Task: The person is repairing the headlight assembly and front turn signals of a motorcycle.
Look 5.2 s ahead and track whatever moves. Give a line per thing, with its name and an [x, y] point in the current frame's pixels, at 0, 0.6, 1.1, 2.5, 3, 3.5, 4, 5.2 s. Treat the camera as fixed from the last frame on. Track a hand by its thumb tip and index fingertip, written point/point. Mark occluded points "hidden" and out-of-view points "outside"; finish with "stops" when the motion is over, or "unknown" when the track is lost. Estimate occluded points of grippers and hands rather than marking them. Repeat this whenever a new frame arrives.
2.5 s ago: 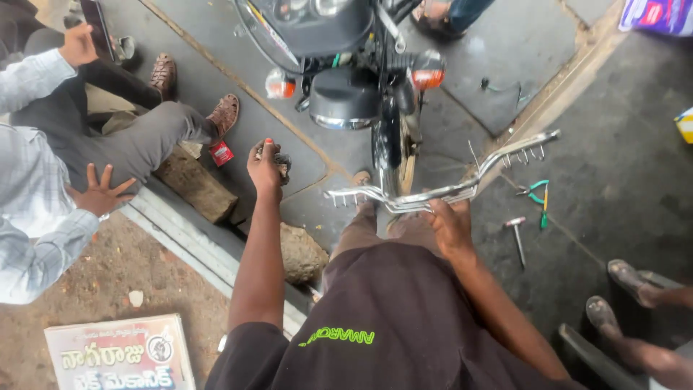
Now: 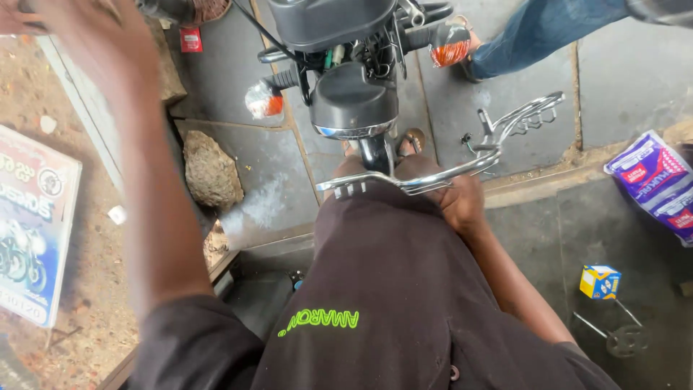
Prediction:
chrome headlight guard: [424, 181] [391, 189] [388, 193] [400, 164] [391, 159] [389, 150] [390, 152] [384, 171]
right hand: [462, 174]/[451, 169] [411, 179]/[410, 171] [402, 183]/[397, 164] [396, 154]/[388, 149] [388, 155]/[388, 155] [391, 151]/[392, 149] [396, 150]/[397, 153] [391, 169]/[388, 154]

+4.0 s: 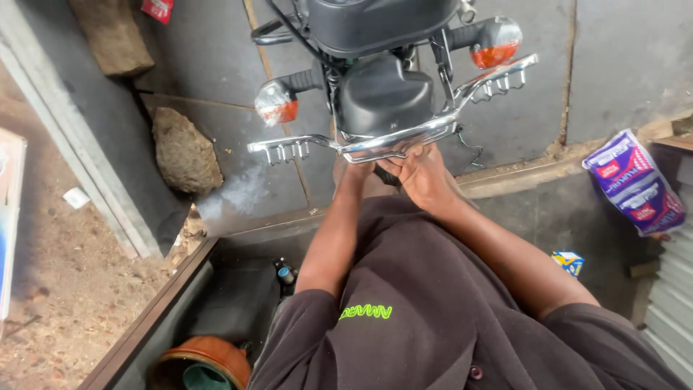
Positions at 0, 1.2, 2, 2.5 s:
chrome headlight guard: [396, 141] [387, 161] [379, 170] [357, 171]
left hand: [387, 140]/[393, 138] [370, 169]/[365, 153] [379, 159]/[379, 149] [359, 166]/[361, 162]
right hand: [414, 147]/[412, 150] [400, 165]/[398, 145] [482, 139]/[474, 132] [526, 167]/[527, 166]

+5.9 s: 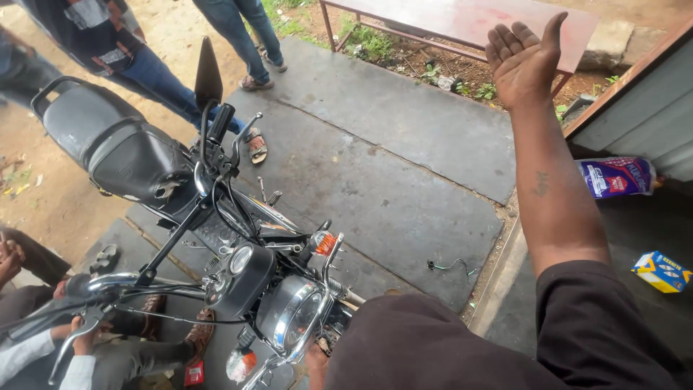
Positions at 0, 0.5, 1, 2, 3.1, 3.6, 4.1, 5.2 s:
chrome headlight guard: hidden hidden [310, 336] [318, 319] [326, 315] [326, 313] [335, 306] [342, 308]
right hand: [563, 21]/[515, 23] [563, 18]/[514, 19] [551, 4]/[506, 3] [480, 9]/[465, 29] unknown

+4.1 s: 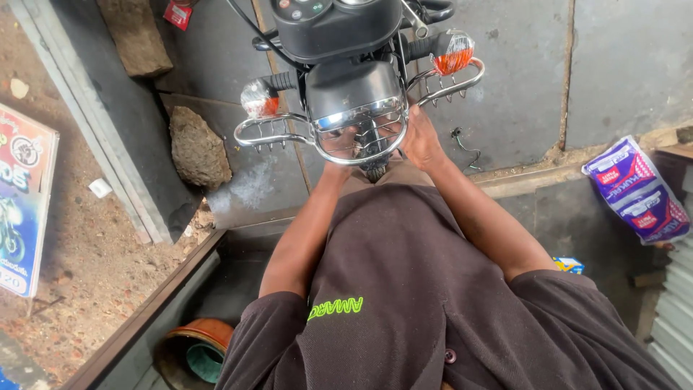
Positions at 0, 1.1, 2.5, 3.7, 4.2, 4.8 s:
chrome headlight guard: [361, 139] [360, 140] [358, 150] [359, 146] [349, 151] [363, 152]
small metal bolt: hidden hidden hidden [640, 90] [561, 103] [477, 117]
left hand: [357, 125]/[355, 119] [356, 155]/[344, 132] [360, 160]/[351, 146] [360, 158]/[355, 153] [346, 164]/[349, 167] [366, 163]/[356, 153]
right hand: [416, 108]/[393, 93] [487, 60]/[456, 69] [489, 62]/[459, 72] [411, 129]/[403, 117] [604, 89]/[620, 61] [497, 99]/[494, 96]

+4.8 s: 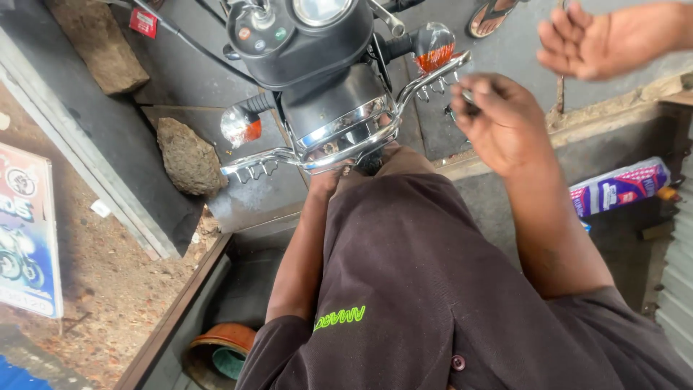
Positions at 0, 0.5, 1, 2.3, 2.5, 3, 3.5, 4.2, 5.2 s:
chrome headlight guard: [352, 147] [335, 160] [341, 163] [345, 158] [346, 156] [346, 156] [352, 159] [355, 164] [358, 160]
small metal bolt: [468, 97] [399, 81] hidden hidden hidden hidden hidden hidden hidden
left hand: [356, 159]/[345, 148] [337, 162]/[334, 163] [339, 162]/[338, 151] [342, 162]/[340, 153] [349, 161]/[342, 146] [350, 160]/[345, 146] [354, 167]/[352, 159] [354, 174]/[350, 165] [358, 169]/[353, 151]
right hand: [484, 87]/[480, 83] [411, 81]/[407, 72] [396, 80]/[398, 78] [393, 86]/[393, 76] [395, 90]/[391, 78] [391, 82]/[393, 74] [396, 81]/[401, 92] [397, 86]/[400, 82] [397, 86]/[399, 80]

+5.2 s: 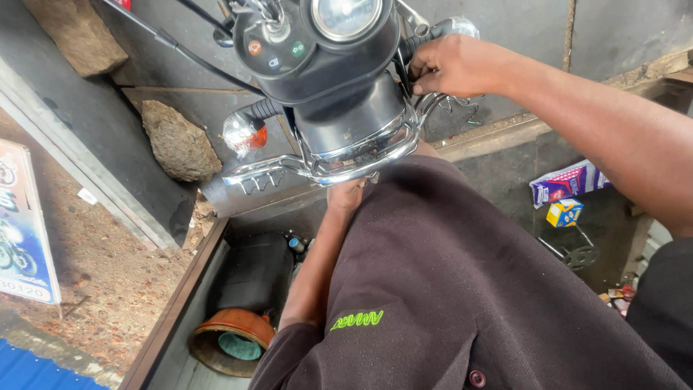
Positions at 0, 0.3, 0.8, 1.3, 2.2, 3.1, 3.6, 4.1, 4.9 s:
chrome headlight guard: [366, 161] [366, 161] [367, 158] [365, 161] [375, 157] [383, 139] [379, 134] [364, 139] [364, 139]
small metal bolt: hidden hidden hidden hidden hidden hidden hidden [388, 190] [389, 139]
handful of small metal fasteners: hidden hidden hidden hidden hidden hidden hidden [312, 220] [275, 219]
left hand: [366, 172]/[361, 152] [368, 170]/[356, 149] [371, 160]/[366, 158] [369, 159]/[362, 147] [378, 157]/[358, 154] [384, 163]/[358, 133] [377, 153]/[352, 136] [324, 211]/[321, 198] [280, 199]/[274, 193]
right hand: [417, 93]/[417, 83] [418, 83]/[422, 90] [419, 85]/[419, 81] [417, 86]/[417, 81] [424, 94]/[427, 89] [472, 96]/[469, 91] [474, 117]/[471, 105] [397, 190]/[400, 180] [398, 152]/[389, 153]

